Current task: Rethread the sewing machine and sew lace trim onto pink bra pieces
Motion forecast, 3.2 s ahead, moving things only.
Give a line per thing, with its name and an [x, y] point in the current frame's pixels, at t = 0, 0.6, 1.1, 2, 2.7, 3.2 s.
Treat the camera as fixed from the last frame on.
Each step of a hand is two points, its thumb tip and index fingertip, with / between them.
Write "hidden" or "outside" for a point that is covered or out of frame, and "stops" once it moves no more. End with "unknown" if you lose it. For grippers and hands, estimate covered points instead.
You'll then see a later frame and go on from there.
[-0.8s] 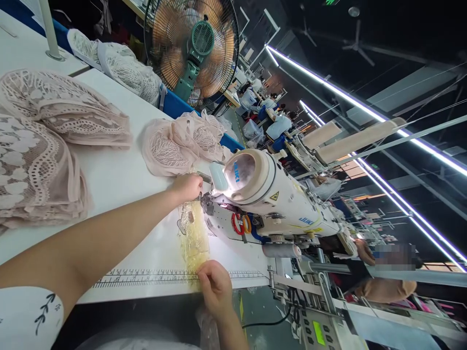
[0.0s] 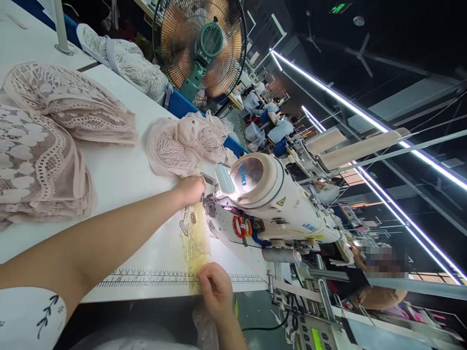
left hand: [194, 194]/[203, 195] [192, 194]/[202, 190] [198, 188]/[202, 188] [213, 189]/[207, 190] [182, 200]/[182, 207] [179, 200]/[178, 207]

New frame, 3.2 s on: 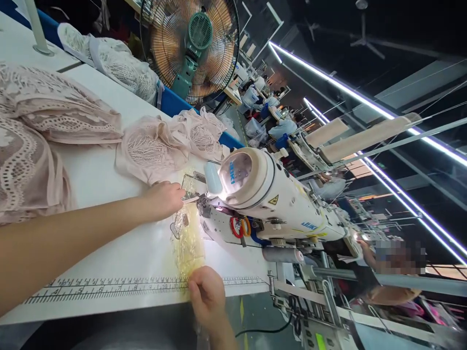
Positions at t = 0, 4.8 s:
right hand: [193, 283]/[191, 292] outside

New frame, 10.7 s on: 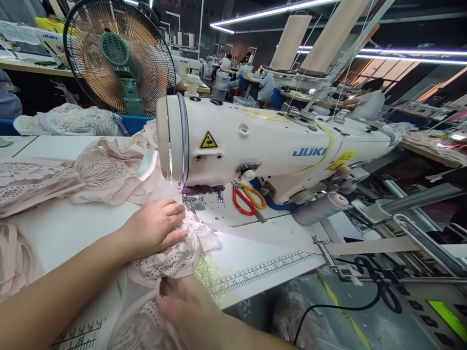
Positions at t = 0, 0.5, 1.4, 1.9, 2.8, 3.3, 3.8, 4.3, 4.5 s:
pink lace bra piece: [147, 282] [148, 272] [151, 277] [156, 260] [153, 245] [144, 247] [150, 239] [143, 247] [148, 247]
left hand: [187, 232]/[184, 220] [174, 235]/[176, 214] [181, 266]/[191, 252] [172, 234]/[182, 237] [163, 209]/[178, 206] [188, 260]/[181, 264] [161, 213]/[173, 210] [166, 216]/[178, 221] [161, 214]/[176, 215]
right hand: [156, 309]/[143, 252] [138, 296]/[130, 264] [215, 256]/[196, 250] [195, 247]/[187, 229] [182, 237]/[186, 211] [200, 259]/[201, 263] [185, 262]/[175, 250] [190, 230]/[189, 228] [229, 309]/[239, 333]

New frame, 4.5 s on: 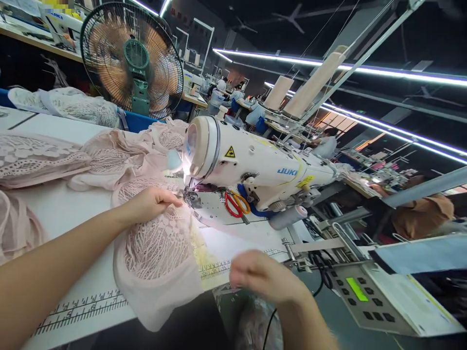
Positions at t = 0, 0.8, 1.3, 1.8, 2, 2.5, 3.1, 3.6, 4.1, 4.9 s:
pink lace bra piece: [155, 233] [157, 230] [165, 225] [164, 223] [163, 220] [167, 212] [167, 195] [166, 185] [167, 180] [156, 177]
left hand: [170, 205]/[181, 208] [171, 206]/[169, 212] [175, 208]/[173, 211] [177, 202]/[175, 206] [171, 200]/[174, 203] [163, 246]/[161, 207] [151, 212]/[157, 181] [155, 198]/[156, 173] [156, 185]/[156, 177] [179, 237]/[184, 229]
right hand: [228, 278]/[234, 296] [191, 253]/[182, 242] [201, 242]/[193, 228] [200, 236]/[192, 222] [199, 231]/[191, 219] [198, 229]/[190, 221] [194, 227]/[188, 211] [192, 223]/[188, 216] [191, 228]/[187, 218] [206, 260]/[198, 249]

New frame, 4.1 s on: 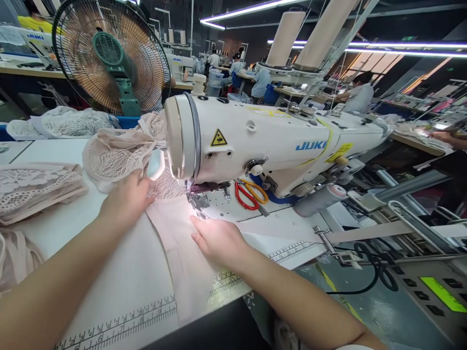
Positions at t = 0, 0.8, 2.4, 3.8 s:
pink lace bra piece: [162, 185] [151, 184] [146, 175] [145, 164]
bunched pink lace bra: [120, 151] [120, 151] [120, 151] [143, 127]
left hand: [151, 194]/[151, 184] [187, 246]/[191, 235] [186, 222]/[186, 212] [155, 166]/[150, 157]
right hand: [197, 235]/[193, 222] [219, 269]/[210, 256] [193, 235]/[194, 211] unknown

